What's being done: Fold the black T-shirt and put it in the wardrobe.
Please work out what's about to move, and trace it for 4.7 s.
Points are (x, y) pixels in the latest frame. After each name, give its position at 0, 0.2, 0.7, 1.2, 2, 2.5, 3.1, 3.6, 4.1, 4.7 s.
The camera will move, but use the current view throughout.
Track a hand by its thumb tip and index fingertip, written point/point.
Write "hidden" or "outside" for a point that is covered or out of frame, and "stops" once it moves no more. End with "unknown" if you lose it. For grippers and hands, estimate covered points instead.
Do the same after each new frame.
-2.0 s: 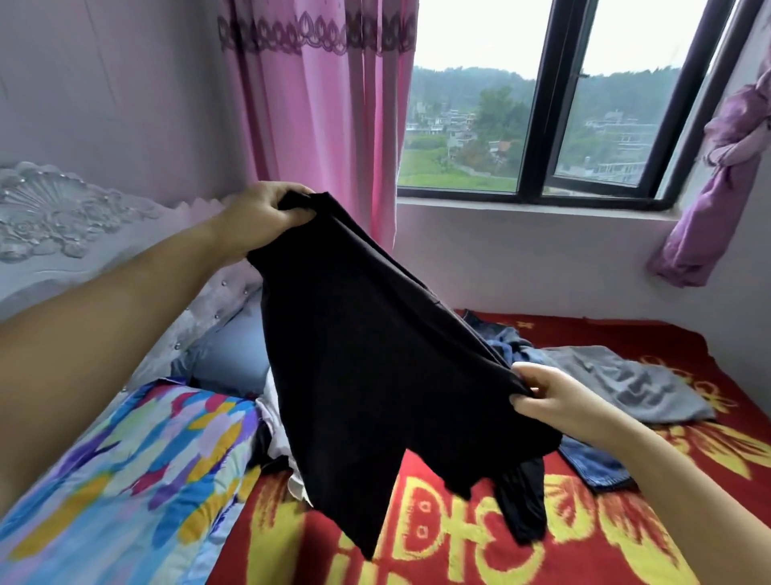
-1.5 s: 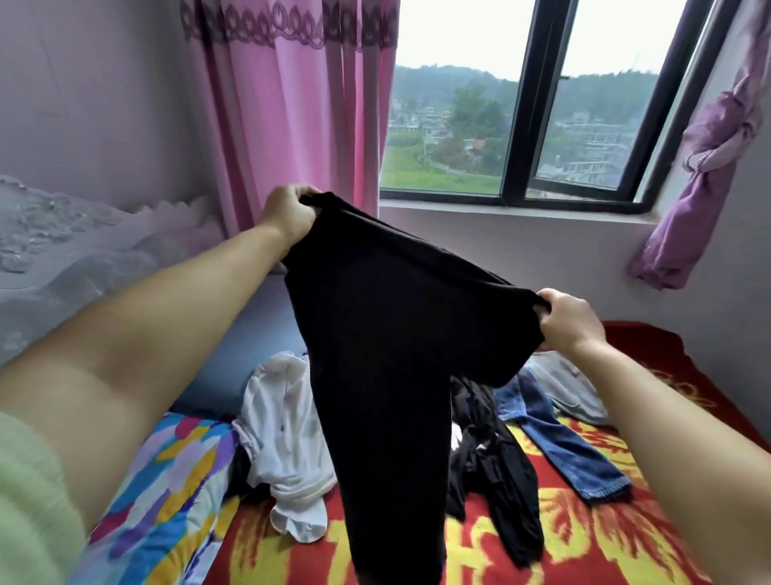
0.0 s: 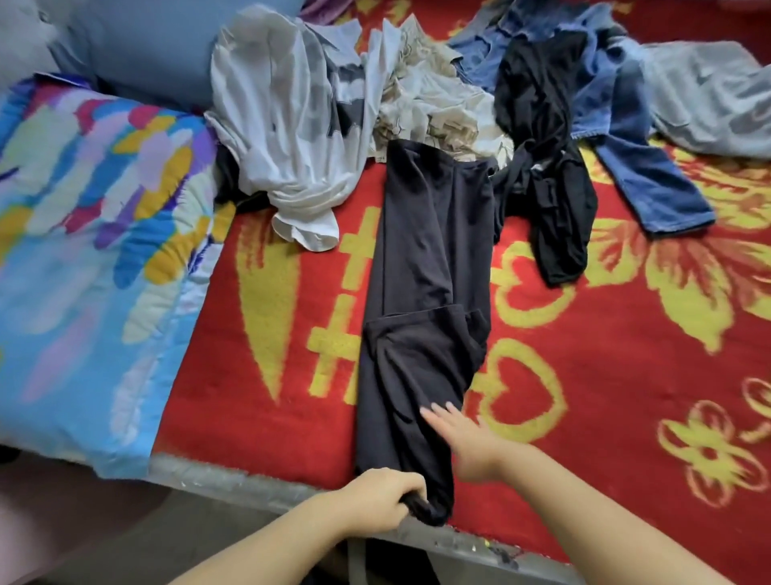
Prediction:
left hand: (402, 501)/(420, 500) (405, 503)/(416, 503) (411, 349)/(412, 311) (380, 447)/(388, 388) (362, 362)/(369, 363) (400, 396)/(402, 333) (363, 365)/(379, 375) (417, 284)/(418, 255) (360, 295)/(349, 266) (382, 324)/(381, 278)
right hand: (456, 457)/(424, 404) (445, 500)/(408, 462) (452, 382)/(464, 351) (399, 467)/(408, 409) (447, 388)/(426, 372) (419, 375)/(432, 339) (452, 386)/(434, 362) (437, 293)/(447, 270) (483, 320)/(497, 298) (438, 350)/(451, 306)

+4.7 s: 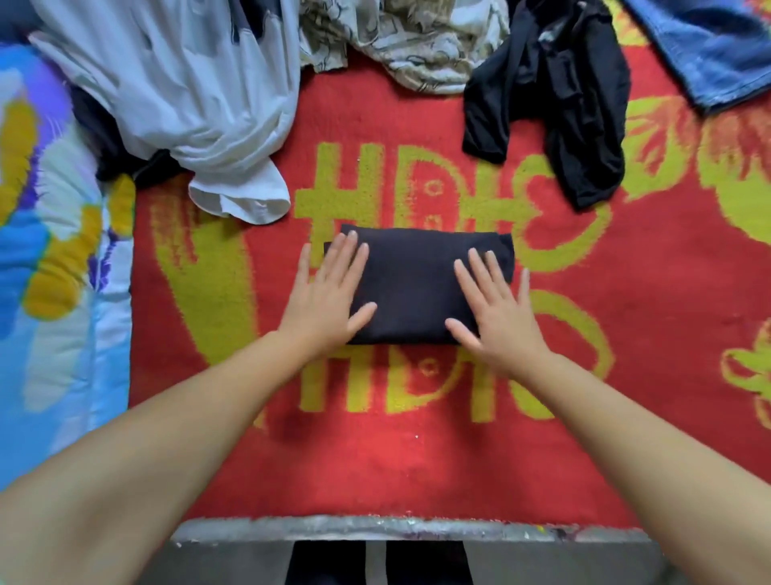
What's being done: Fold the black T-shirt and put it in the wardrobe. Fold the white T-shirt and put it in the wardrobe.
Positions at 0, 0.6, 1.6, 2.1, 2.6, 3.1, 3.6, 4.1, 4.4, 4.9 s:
black T-shirt: (416, 286) (413, 280) outside outside outside outside outside outside stops
left hand: (371, 303)/(357, 242) (358, 312)/(400, 268) outside outside outside outside outside outside outside unknown
right hand: (450, 321)/(458, 261) (455, 307)/(417, 261) outside outside outside outside outside outside outside outside

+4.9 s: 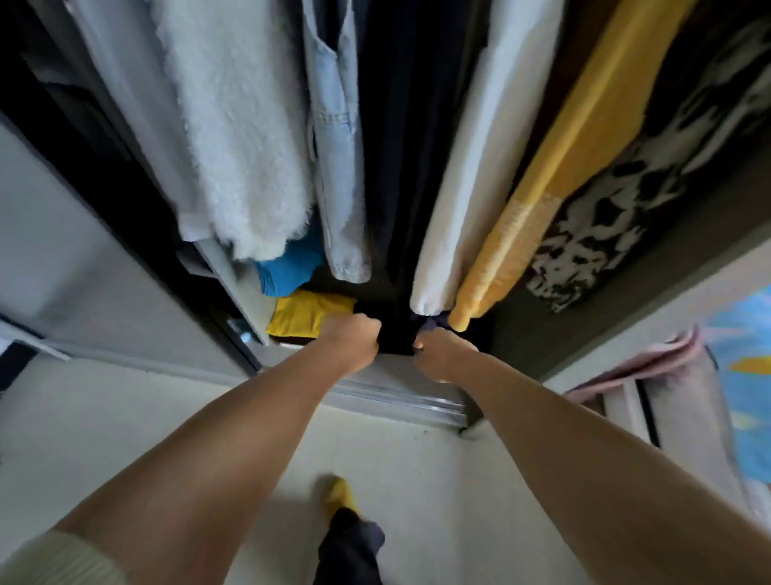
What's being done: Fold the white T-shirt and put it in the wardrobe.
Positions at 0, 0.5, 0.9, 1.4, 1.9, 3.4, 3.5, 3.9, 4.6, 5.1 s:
left hand: (373, 335)/(371, 332) outside/(754, 524) outside outside outside unknown
right hand: (421, 352)/(421, 349) outside outside outside outside unknown

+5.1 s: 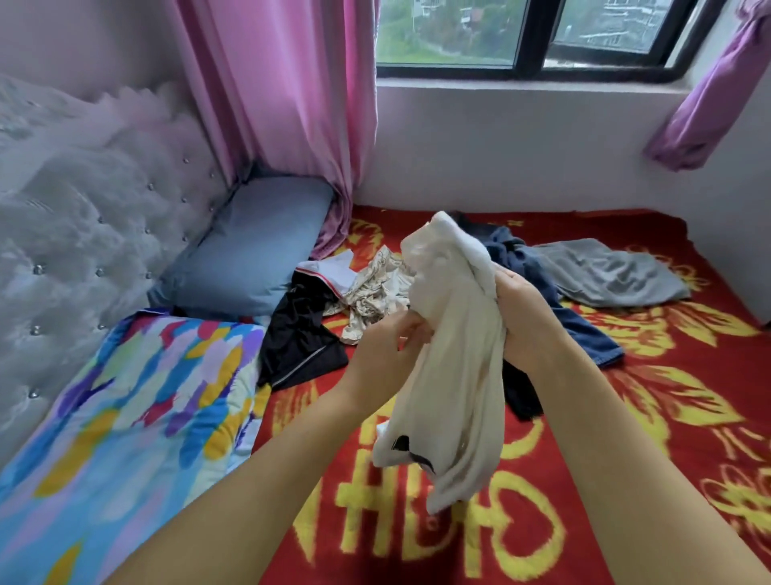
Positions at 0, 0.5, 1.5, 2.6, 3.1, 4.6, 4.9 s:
white printed T-shirt: (448, 368) (460, 382) (379, 365) (428, 395) (438, 362) (393, 347) (376, 336)
left hand: (421, 324)/(426, 330) (438, 299)/(426, 315) (232, 193)/(256, 202) (362, 291)/(358, 304) (286, 218)/(292, 248) (414, 143)/(413, 173) (381, 135)/(352, 170)
right hand: (468, 263)/(449, 269) (482, 278)/(467, 270) (461, 326)/(457, 323) (543, 286)/(547, 306) (604, 206)/(643, 242) (455, 342)/(445, 311) (485, 338)/(482, 360)

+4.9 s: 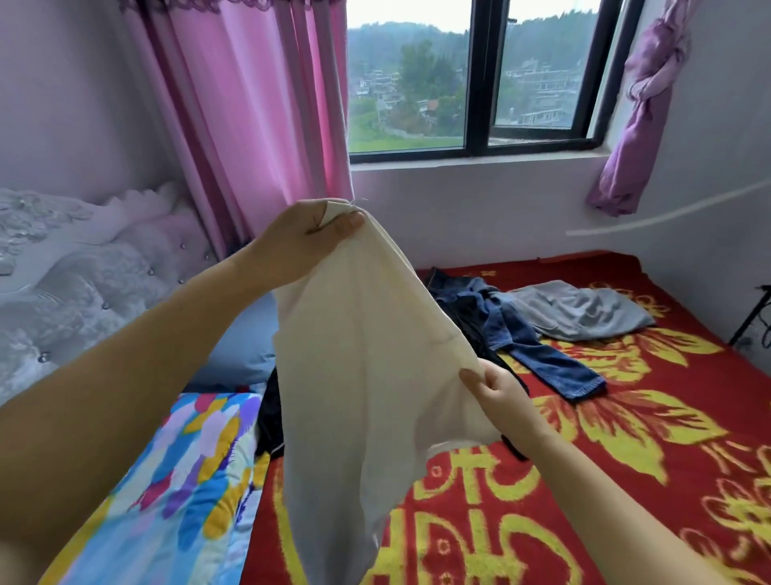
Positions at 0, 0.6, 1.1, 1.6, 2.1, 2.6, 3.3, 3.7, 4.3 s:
white printed T-shirt: (367, 380) (422, 363) (408, 286) (421, 416) (434, 535) (424, 526) (419, 495) (418, 501) (418, 519)
left hand: (355, 215)/(336, 241) (351, 259)/(341, 264) (345, 171)/(344, 180) (394, 461)/(413, 457) outside outside outside/(417, 574) outside/(417, 573) (404, 542)/(394, 506)
right hand: (458, 366)/(459, 387) (515, 362)/(519, 367) (518, 265)/(508, 266) (507, 405)/(493, 406) (501, 514)/(481, 502) outside outside/(439, 540) (478, 578)/(438, 560) (446, 535)/(431, 499)

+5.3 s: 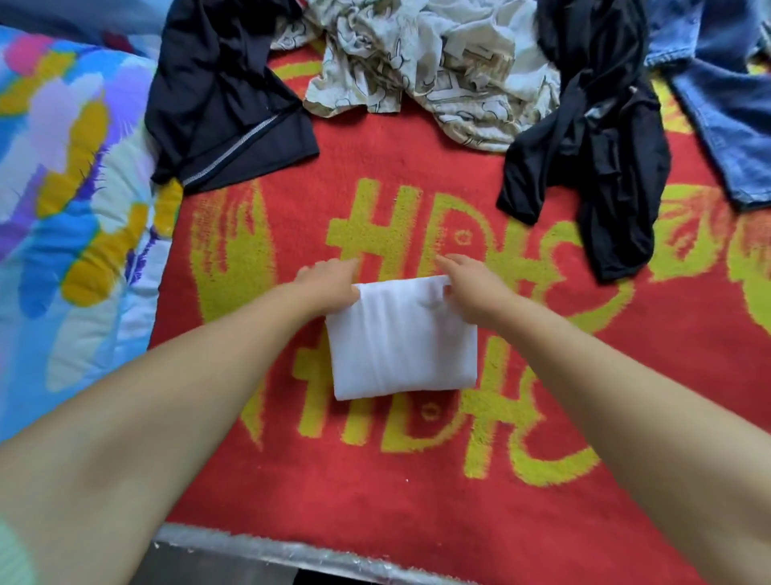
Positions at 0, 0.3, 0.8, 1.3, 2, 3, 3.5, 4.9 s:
white printed T-shirt: (402, 338) (404, 329) (404, 326) (402, 349) outside outside outside outside
left hand: (350, 289)/(356, 269) (389, 336)/(378, 300) (382, 404)/(381, 331) (358, 374)/(383, 323) outside outside outside outside
right hand: (452, 285)/(439, 256) (419, 322)/(422, 285) (422, 400)/(398, 335) (438, 363)/(396, 323) outside outside outside outside

